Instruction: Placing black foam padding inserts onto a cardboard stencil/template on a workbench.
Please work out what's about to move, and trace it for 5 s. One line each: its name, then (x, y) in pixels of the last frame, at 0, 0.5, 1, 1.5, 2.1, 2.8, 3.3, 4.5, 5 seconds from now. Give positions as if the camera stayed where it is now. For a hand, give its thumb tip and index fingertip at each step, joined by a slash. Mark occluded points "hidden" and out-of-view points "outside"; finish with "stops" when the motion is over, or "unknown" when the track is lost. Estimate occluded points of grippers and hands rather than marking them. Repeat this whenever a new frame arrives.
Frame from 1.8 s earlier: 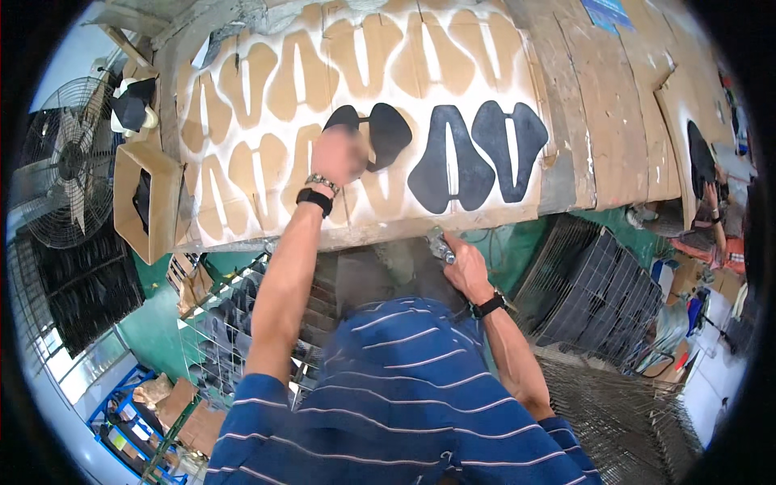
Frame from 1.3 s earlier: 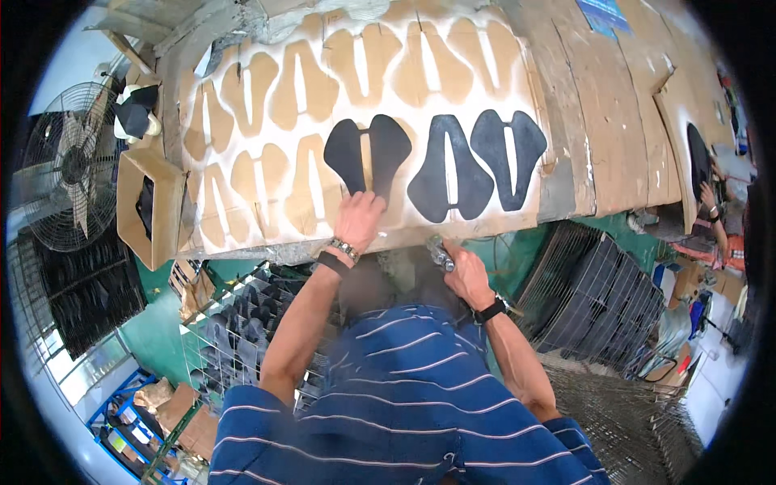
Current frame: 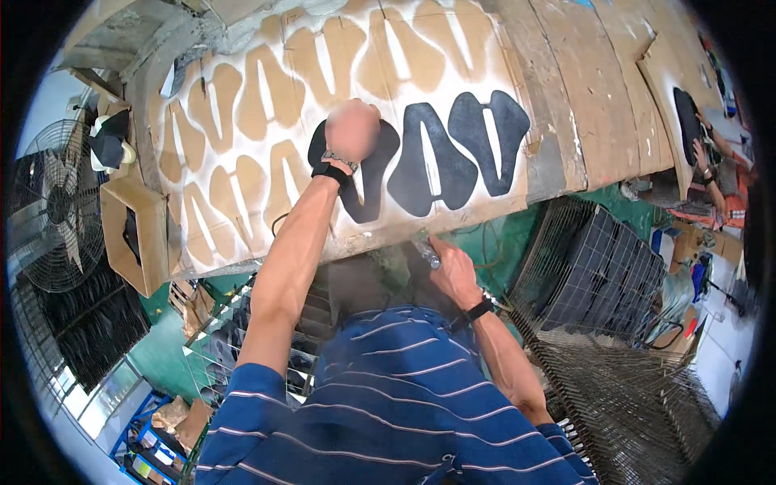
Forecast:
metal spray gun: (427, 252) (429, 250) (431, 249) (428, 248) (429, 246) (434, 234) (459, 248) (487, 371) (461, 399)
left hand: (376, 123)/(376, 117) (340, 181)/(338, 173) (372, 216)/(371, 210) (375, 220)/(373, 213) (373, 243)/(374, 215) (387, 247)/(381, 209) (405, 235)/(400, 200) (397, 245)/(383, 208) (396, 249)/(379, 211)
right hand: (438, 267)/(433, 235) (441, 264)/(434, 238) (442, 261)/(433, 234) (443, 259)/(433, 232) (442, 255)/(431, 230) (436, 243)/(432, 227) (459, 262)/(458, 238) (486, 382)/(484, 349) (481, 413)/(447, 372)

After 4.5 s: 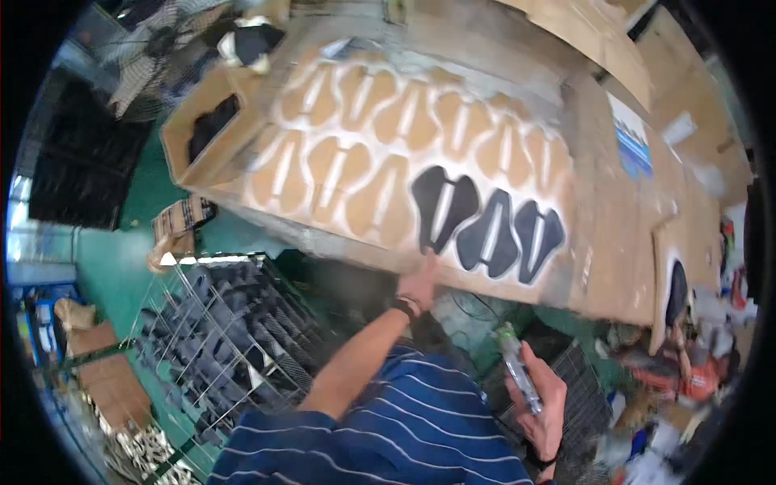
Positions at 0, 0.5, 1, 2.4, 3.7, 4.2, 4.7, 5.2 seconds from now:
metal spray gun: (520, 370) (511, 375) (523, 357) (514, 390) (559, 347) (550, 365) (530, 381) (533, 358)
left hand: (425, 290)/(431, 255) (424, 292)/(431, 253) (425, 293)/(433, 255) (416, 302)/(421, 285) (433, 306)/(433, 281) (430, 306)/(430, 285) (417, 307)/(422, 297) (388, 275)/(384, 266)
right hand: (514, 383)/(526, 347) (513, 402)/(518, 337) (523, 381)/(530, 325) (506, 407)/(522, 368) (548, 363)/(564, 322) (538, 382)/(558, 341) (536, 401)/(538, 352) (523, 376)/(535, 330)

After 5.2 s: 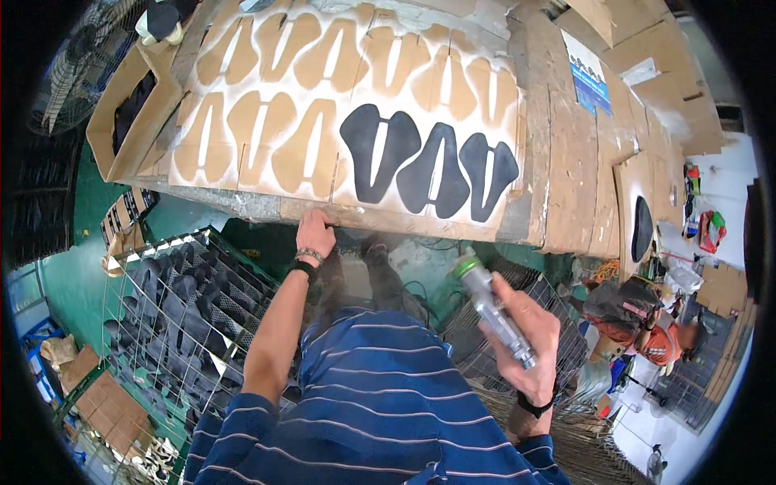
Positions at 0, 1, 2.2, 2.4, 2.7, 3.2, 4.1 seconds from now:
metal spray gun: (495, 313) (494, 324) (515, 313) (493, 324) (521, 300) (522, 313) (503, 334)
right hand: (486, 332)/(493, 280) (494, 348)/(496, 298) (507, 332)/(520, 284) (501, 344)/(498, 292) (506, 315)/(525, 273) (509, 327)/(528, 284) (499, 356)/(507, 309)

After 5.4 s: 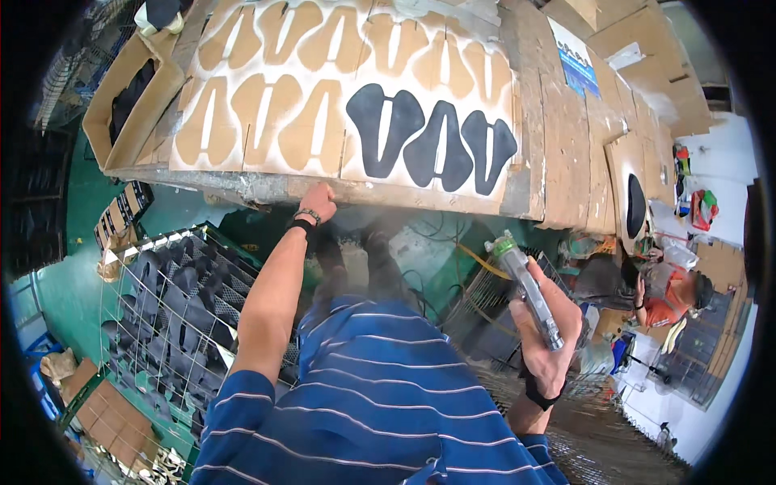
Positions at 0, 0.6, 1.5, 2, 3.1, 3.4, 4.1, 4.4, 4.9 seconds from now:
metal spray gun: (527, 290) (520, 323) (536, 303) (522, 322) (502, 236) (466, 214) (321, 192) (316, 190) (335, 206)
left hand: (329, 205)/(329, 198) (326, 205)/(328, 198) (326, 204)/(327, 198) (326, 205)/(328, 200) (276, 246)/(276, 239) (239, 175)/(240, 166) (158, 119)/(152, 109) (146, 101)/(144, 102) (108, 90)/(126, 82)
right hand: (510, 307)/(527, 263) (514, 338)/(524, 296) (519, 316)/(540, 277) (511, 340)/(528, 299) (495, 258)/(499, 212) (444, 230)/(455, 193) (303, 213)/(323, 175) (301, 207)/(320, 172) (322, 224)/(337, 192)

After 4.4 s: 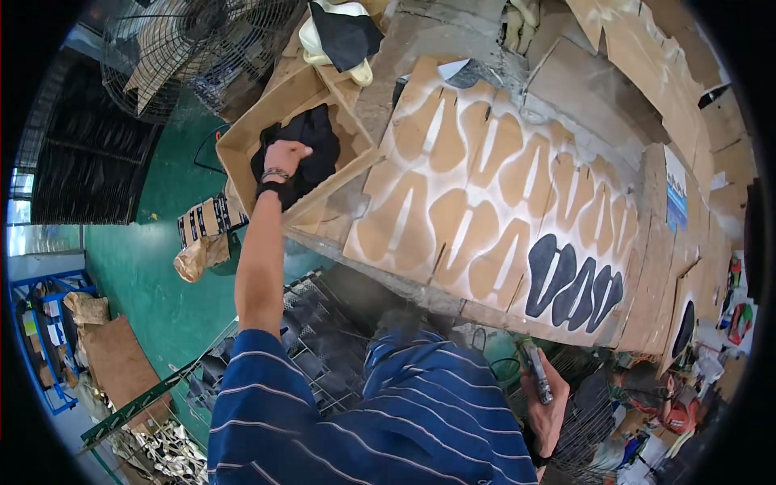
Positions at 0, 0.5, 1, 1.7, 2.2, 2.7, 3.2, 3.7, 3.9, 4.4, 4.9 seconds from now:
black saddle-shaped foam insert: (297, 154) (332, 193) (501, 227) (484, 296) (475, 266) (498, 260) (491, 251) (499, 260) (495, 259) (489, 258) (487, 260)
metal spray gun: (536, 370) (535, 373) (552, 389) (555, 393) (553, 391) (552, 391) (554, 387) (551, 390) stops
left hand: (309, 151)/(304, 149) (295, 151)/(327, 155) (499, 253)/(490, 241) (500, 281)/(497, 258) (494, 233)/(491, 227) (511, 222)/(514, 210) (492, 285)/(491, 279) (509, 293)/(506, 285) (484, 274)/(481, 263) (505, 226)/(493, 207) (505, 226)/(507, 216)
right hand: (525, 381)/(538, 354) (525, 385)/(537, 362) (543, 400)/(558, 375) (547, 402)/(561, 380) (546, 399)/(560, 377) (545, 400)/(559, 378) (548, 396)/(562, 373) (545, 398)/(558, 376) stops

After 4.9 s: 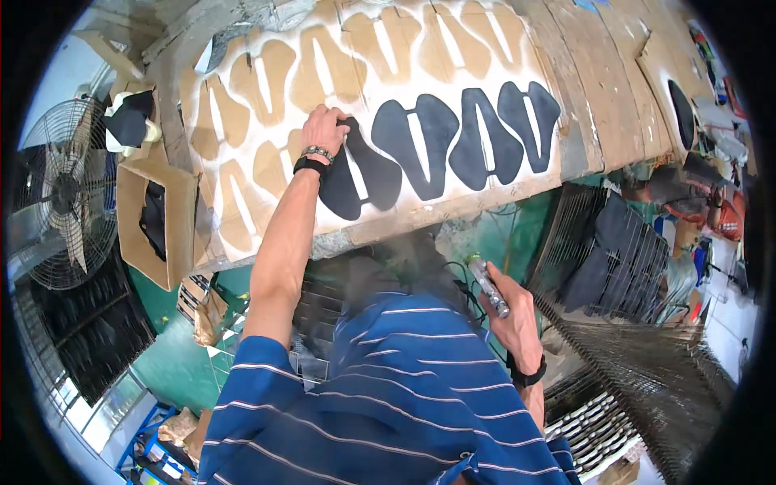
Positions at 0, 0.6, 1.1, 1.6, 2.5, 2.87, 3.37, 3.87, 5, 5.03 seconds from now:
metal spray gun: (487, 286) (488, 286) (487, 283) (478, 285) (480, 289) (483, 286) (496, 283) (521, 285) (489, 353) (495, 348)
left hand: (346, 130)/(341, 120) (340, 123)/(336, 116) (352, 214)/(350, 204) (348, 211)/(351, 203) (384, 200)/(381, 196) (387, 205)/(383, 192) (384, 161)/(353, 128) (388, 212)/(367, 184) (408, 221)/(382, 188) (408, 221)/(382, 188)
right hand: (484, 301)/(490, 265) (487, 301)/(491, 264) (485, 296)/(489, 260) (477, 298)/(477, 264) (483, 305)/(482, 269) (487, 302)/(486, 266) (497, 297)/(497, 262) (521, 300)/(519, 262) (503, 378)/(477, 325) (507, 376)/(484, 319)

